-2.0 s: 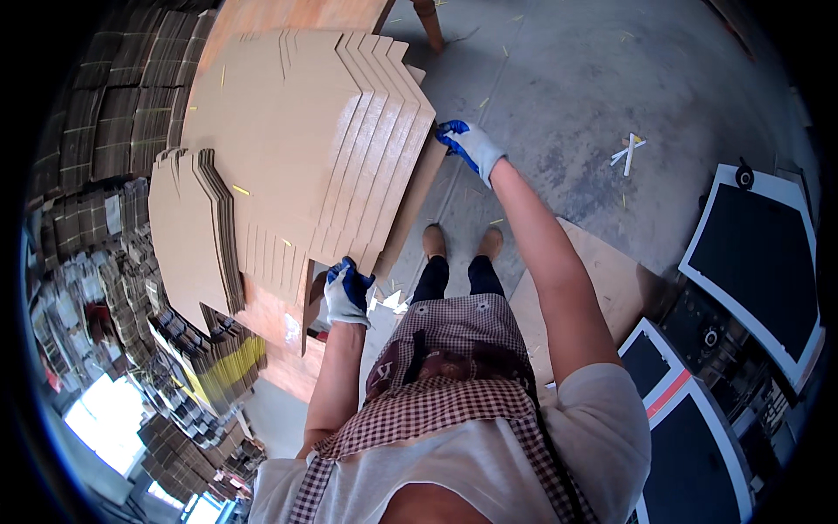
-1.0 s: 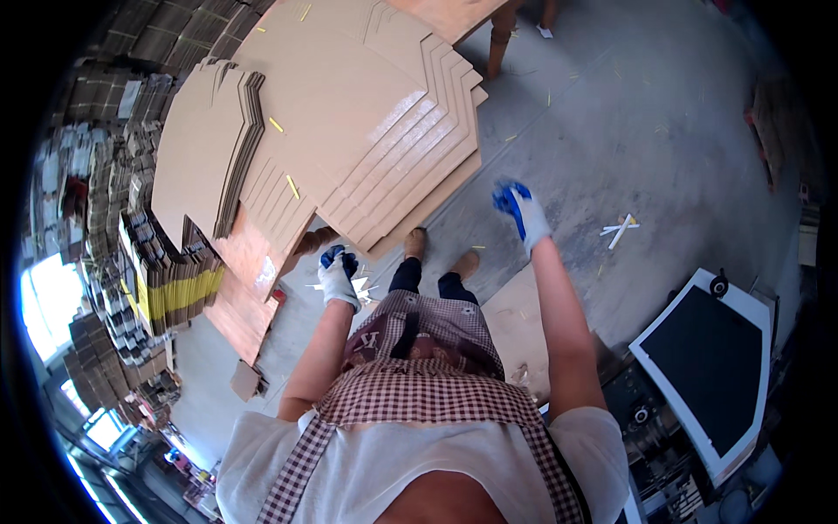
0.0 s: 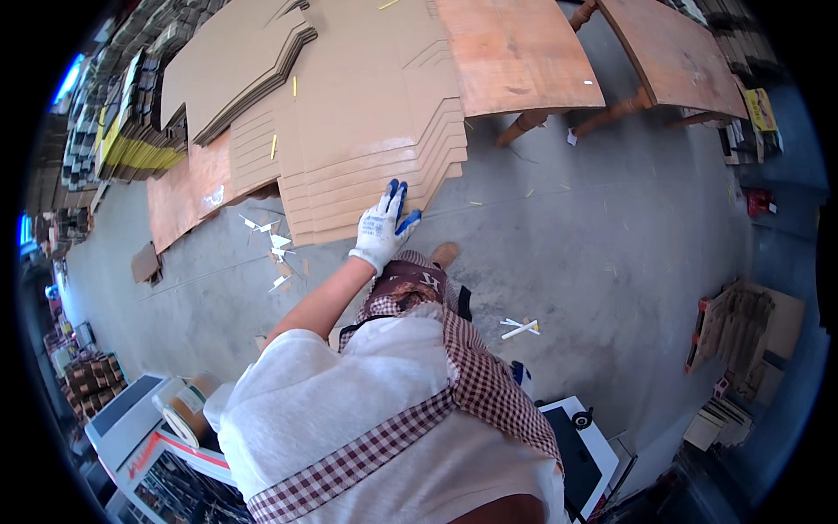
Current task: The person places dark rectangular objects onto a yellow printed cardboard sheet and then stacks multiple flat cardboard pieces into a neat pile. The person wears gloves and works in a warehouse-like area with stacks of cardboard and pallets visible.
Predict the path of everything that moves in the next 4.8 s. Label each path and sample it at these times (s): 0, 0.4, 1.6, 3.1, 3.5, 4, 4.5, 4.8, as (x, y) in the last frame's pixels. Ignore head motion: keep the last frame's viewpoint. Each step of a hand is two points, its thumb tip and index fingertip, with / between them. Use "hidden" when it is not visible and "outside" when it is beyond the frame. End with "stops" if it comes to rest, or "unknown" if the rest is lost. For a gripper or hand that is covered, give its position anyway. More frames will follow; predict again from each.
left hand: (414, 216)/(400, 183) (638, 244)/(650, 224) (749, 210)/(746, 211) (793, 296)/(789, 295) (784, 311)/(780, 308) (786, 312)/(783, 310) (792, 310)/(788, 309) (788, 298)/(784, 296)
right hand: (520, 364)/(510, 362) (566, 333)/(562, 335) (702, 313)/(700, 309) (759, 355)/(753, 352) stops

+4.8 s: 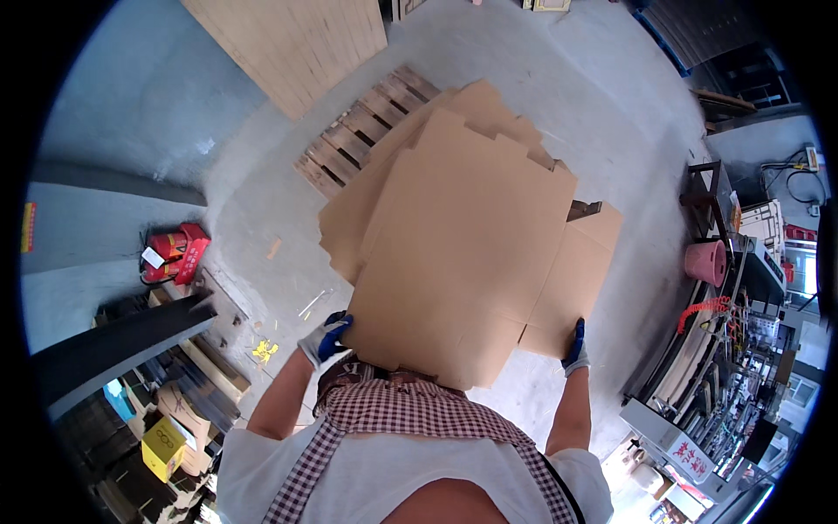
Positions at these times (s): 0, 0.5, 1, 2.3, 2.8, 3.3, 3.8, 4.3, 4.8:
stack of flat brown die-cut cardboard sheets: (471, 255) (475, 269) (441, 324) outside outside outside outside outside outside
left hand: (346, 319)/(351, 311) (365, 286)/(354, 294) (354, 418)/(355, 403) outside outside outside outside outside outside
right hand: (581, 319)/(566, 314) (599, 286)/(581, 281) (570, 270)/(553, 253) outside outside outside outside outside outside

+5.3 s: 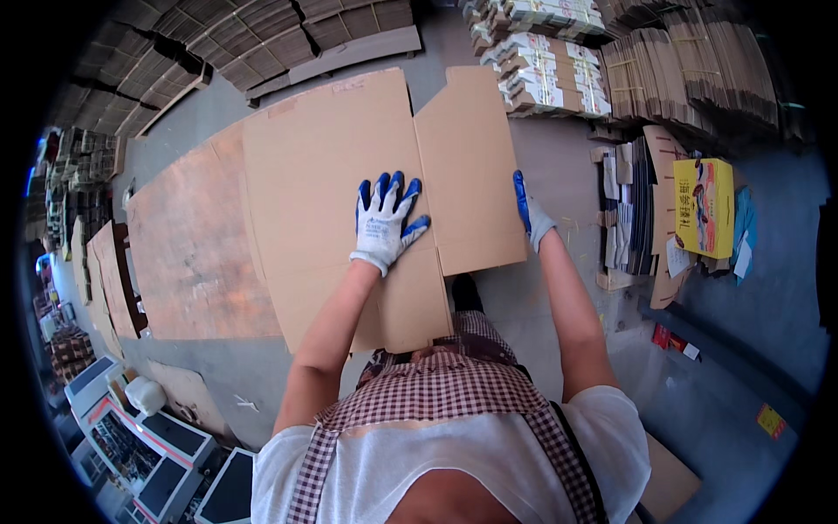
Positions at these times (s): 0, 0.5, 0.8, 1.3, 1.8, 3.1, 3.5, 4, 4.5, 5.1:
stack of flat brown die-cut cardboard sheets: (382, 203) (372, 204) (384, 201) (390, 183) (435, 164) (416, 161) (449, 162) (433, 149) (431, 151) (434, 143)
left hand: (421, 220)/(415, 184) (413, 217)/(408, 183) (422, 216)/(417, 181) (411, 204)/(410, 168) (532, 204)/(531, 168) unknown
right hand: (511, 177)/(500, 187) (478, 198)/(504, 199) (503, 193)/(513, 197) (523, 189)/(506, 187) (528, 204)/(506, 198) (518, 218)/(507, 213) (510, 223)/(500, 217) (493, 210)/(482, 203) (498, 204)/(482, 209) (494, 203)/(484, 201)

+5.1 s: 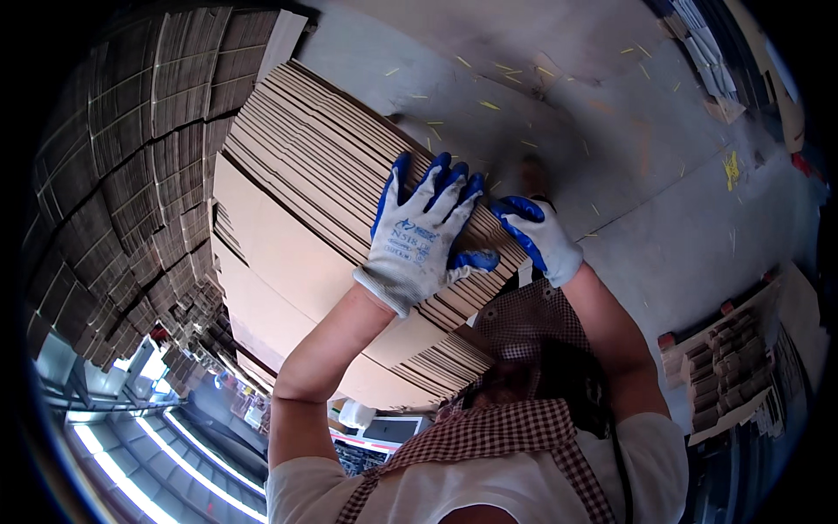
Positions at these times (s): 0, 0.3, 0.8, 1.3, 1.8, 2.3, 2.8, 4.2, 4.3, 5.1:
stack of flat brown die-cut cardboard sheets: (351, 241) (341, 238) (358, 231) (341, 238) (332, 240) (328, 243) (329, 244) (355, 246) (354, 247) (368, 243)
left hand: (490, 258)/(476, 177) (477, 262)/(466, 183) (484, 267)/(479, 184) (475, 268)/(464, 185) (467, 263)/(458, 189) (452, 273)/(447, 199) (451, 270)/(446, 193) (472, 309)/(469, 231) (474, 305)/(473, 226) (483, 305)/(487, 222)
right hand: (500, 212)/(489, 210) (495, 216)/(486, 208) (511, 215)/(493, 213) (497, 217)/(485, 209) (483, 229)/(477, 220) (489, 231)/(479, 219) (487, 231)/(478, 220) (514, 225)/(504, 220) (513, 225)/(504, 220) (529, 222)/(519, 219)

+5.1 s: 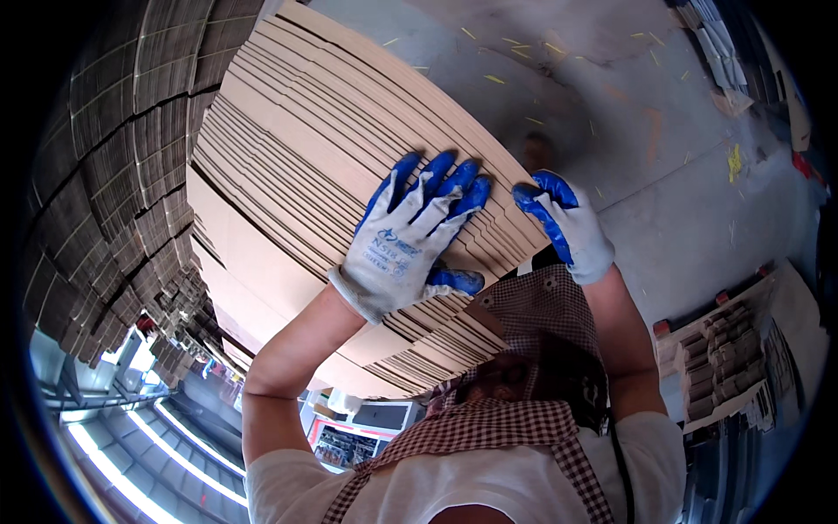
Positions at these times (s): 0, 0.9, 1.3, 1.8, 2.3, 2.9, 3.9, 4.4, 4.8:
stack of flat brown die-cut cardboard sheets: (340, 212) (336, 211) (335, 208) (331, 201) (329, 196) (319, 192) (306, 221) (315, 235) (310, 240)
left hand: (479, 287)/(484, 185) (495, 263)/(499, 177) (472, 220)/(494, 176) (469, 218)/(501, 174) (437, 271)/(468, 226) (431, 211)/(452, 172) (393, 233)/(406, 206) (416, 237)/(433, 202) (410, 239)/(431, 203)
right hand: (532, 189)/(519, 186) (526, 197)/(522, 194) (526, 197)/(521, 192) (521, 200)/(515, 187) (505, 200)/(505, 183) (488, 207)/(493, 188) (478, 215)/(479, 189) (468, 213)/(487, 164) (466, 213)/(490, 162)

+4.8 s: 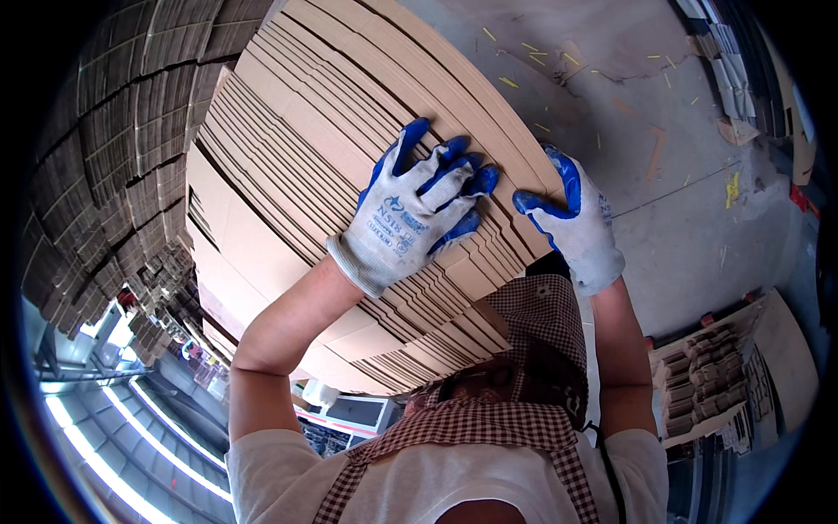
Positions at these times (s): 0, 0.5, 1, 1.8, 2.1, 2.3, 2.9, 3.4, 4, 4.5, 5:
stack of flat brown die-cut cardboard sheets: (348, 203) (374, 200) (375, 201) (370, 205) (370, 205) (369, 208) (368, 213) (368, 211) (371, 205) (355, 217) (367, 236)
left hand: (461, 215)/(493, 180) (459, 219)/(469, 193) (464, 220)/(475, 196) (469, 232)/(478, 209) (466, 232)/(474, 210) (465, 232)/(479, 204) (481, 221)/(501, 198) (469, 229)/(501, 199) (465, 211)/(496, 186) (470, 217)/(486, 189) (432, 273)/(438, 243)
right hand: (519, 197)/(545, 152) (519, 210)/(568, 142) (522, 212)/(564, 144) (525, 210)/(565, 143) (523, 210)/(566, 142) (523, 213)/(565, 143) (528, 212)/(567, 143) (528, 213)/(567, 140) (523, 215)/(562, 141) (517, 219)/(557, 146) (510, 232)/(557, 164)

